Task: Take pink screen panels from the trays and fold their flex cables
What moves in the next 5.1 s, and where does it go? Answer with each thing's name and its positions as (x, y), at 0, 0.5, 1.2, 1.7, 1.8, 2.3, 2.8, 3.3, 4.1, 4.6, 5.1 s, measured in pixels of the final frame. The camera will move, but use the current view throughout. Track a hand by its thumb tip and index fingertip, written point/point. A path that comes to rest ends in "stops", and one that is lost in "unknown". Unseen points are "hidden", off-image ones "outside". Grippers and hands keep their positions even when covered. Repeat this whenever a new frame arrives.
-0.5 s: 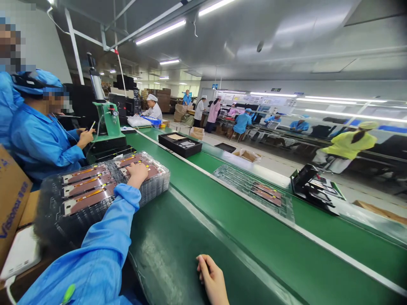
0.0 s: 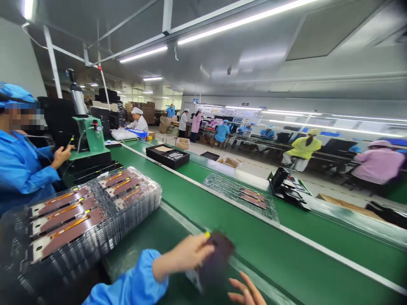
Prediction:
pink screen panel with flex cable: (213, 261) outside outside outside outside outside outside (232, 274) (215, 296) stops
left hand: (214, 248)/(211, 252) outside (248, 301)/outside outside outside (239, 298)/outside (237, 298)/(233, 304) (220, 260)/(222, 258) (197, 258)/(192, 243) (137, 195)/(132, 193) (134, 178)/(130, 174)

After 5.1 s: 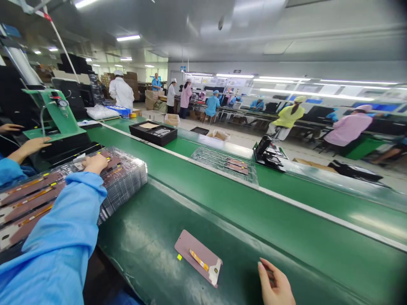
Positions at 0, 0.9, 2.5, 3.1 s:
pink screen panel with flex cable: (102, 159) (225, 277) (211, 290) (190, 231)
left hand: (114, 160)/(109, 155) (225, 274)/(226, 279) (210, 252)/(212, 269) (192, 220)/(195, 218)
right hand: (259, 264)/(260, 263) (246, 274)/(241, 266) (220, 271)/(208, 264) outside

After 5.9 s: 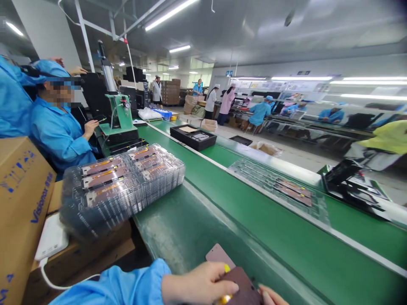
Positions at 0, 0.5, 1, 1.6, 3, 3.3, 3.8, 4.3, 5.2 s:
pink screen panel with flex cable: (240, 289) (234, 286) (235, 291) (237, 298) hidden (222, 237) (234, 252) (231, 272) (236, 273)
left hand: (245, 288)/(232, 289) outside (241, 282)/(238, 281) (248, 290)/(248, 291) unknown

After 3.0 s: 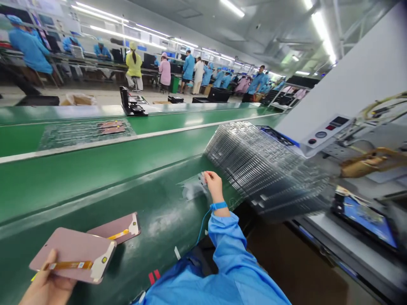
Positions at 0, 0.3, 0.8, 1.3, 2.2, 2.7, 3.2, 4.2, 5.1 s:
pink screen panel with flex cable: hidden (84, 251) (98, 249) (120, 249) (115, 254) (85, 253) stops
pink screen panel with flex cable: hidden hidden hidden hidden hidden (124, 255) (118, 254) (123, 270) (106, 246)
right hand: (204, 168)/(204, 174) (199, 177)/(202, 177) (117, 263)/(119, 246) (131, 255)/(124, 239) (127, 242)/(120, 228) (123, 226)/(121, 229) (117, 245)/(113, 246) (116, 260)/(113, 264) (203, 187)/(203, 188)

